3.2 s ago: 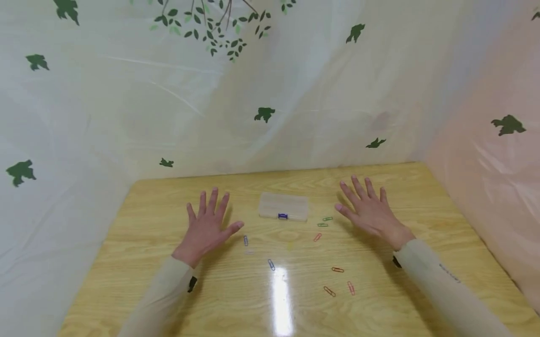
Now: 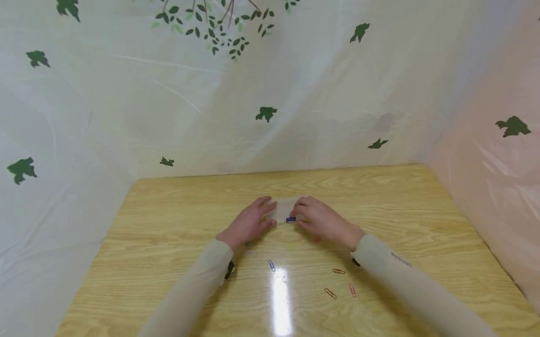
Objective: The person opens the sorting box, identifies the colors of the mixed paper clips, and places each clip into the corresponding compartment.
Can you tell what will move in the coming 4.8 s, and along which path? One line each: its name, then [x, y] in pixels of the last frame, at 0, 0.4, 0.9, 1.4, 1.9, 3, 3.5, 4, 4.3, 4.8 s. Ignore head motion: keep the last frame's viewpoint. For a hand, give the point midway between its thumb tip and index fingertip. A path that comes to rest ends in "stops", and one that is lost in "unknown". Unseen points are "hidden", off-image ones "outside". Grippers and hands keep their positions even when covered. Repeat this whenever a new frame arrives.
right hand: [294, 220] [296, 220] [295, 221] [295, 221] [295, 221] [296, 228] [295, 224] [308, 211] [307, 212] [305, 213]

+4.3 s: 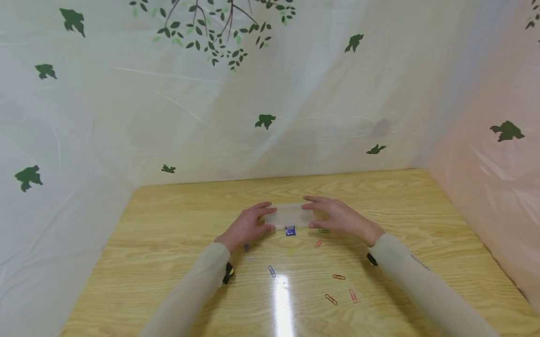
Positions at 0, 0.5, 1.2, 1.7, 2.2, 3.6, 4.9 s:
right hand: [306, 217] [304, 219] [306, 217] [308, 215] [310, 206] [312, 187] [308, 182]

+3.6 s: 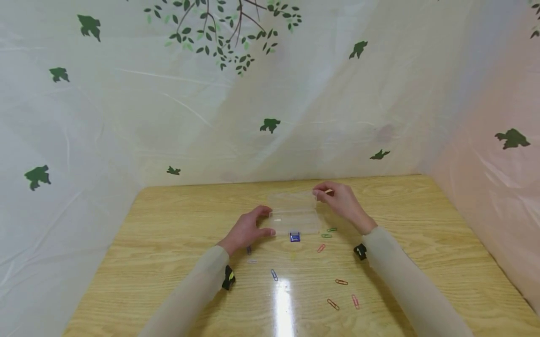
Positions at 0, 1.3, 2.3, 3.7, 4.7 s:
right hand: [315, 191] [312, 186] [316, 184] [341, 242] [340, 278]

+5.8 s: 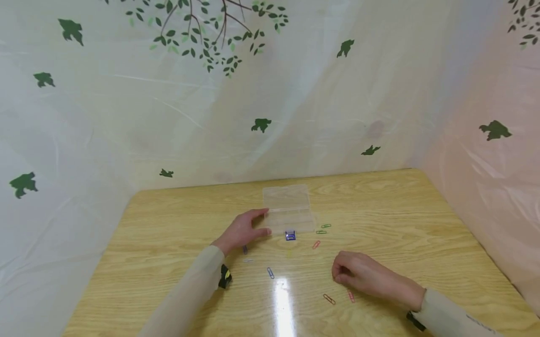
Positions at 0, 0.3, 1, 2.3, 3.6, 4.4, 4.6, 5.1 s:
red paper clip: [336, 277] [335, 275] [334, 246] [312, 214] [299, 216] [300, 222] stops
right hand: [336, 278] [335, 274] [335, 247] [314, 215] [300, 217] [301, 220] [302, 219] [310, 222]

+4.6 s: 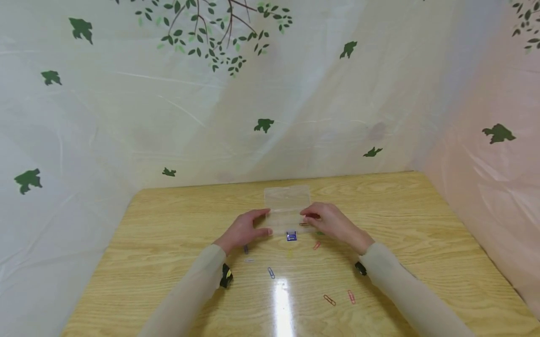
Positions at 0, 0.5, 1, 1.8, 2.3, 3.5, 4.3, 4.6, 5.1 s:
red paper clip: [330, 301] [330, 301] [330, 301] [330, 301] [328, 298] [329, 277] [329, 274] stops
right hand: [304, 218] [312, 222] [317, 240] [320, 272] [320, 285] [326, 274] stops

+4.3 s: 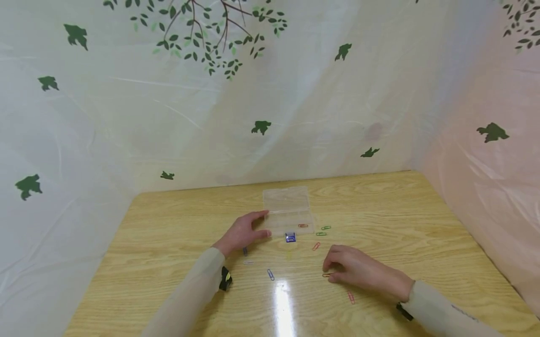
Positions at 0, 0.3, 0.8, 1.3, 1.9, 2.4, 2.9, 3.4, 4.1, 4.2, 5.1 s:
red paper clip: [328, 275] [328, 276] [327, 273] [325, 258] [324, 248] [323, 236] [320, 229] [314, 220] [305, 223] [304, 224] [305, 231]
right hand: [327, 276] [327, 277] [328, 273] [326, 257] [327, 248] [326, 237] [323, 230] [317, 221] [306, 223] stops

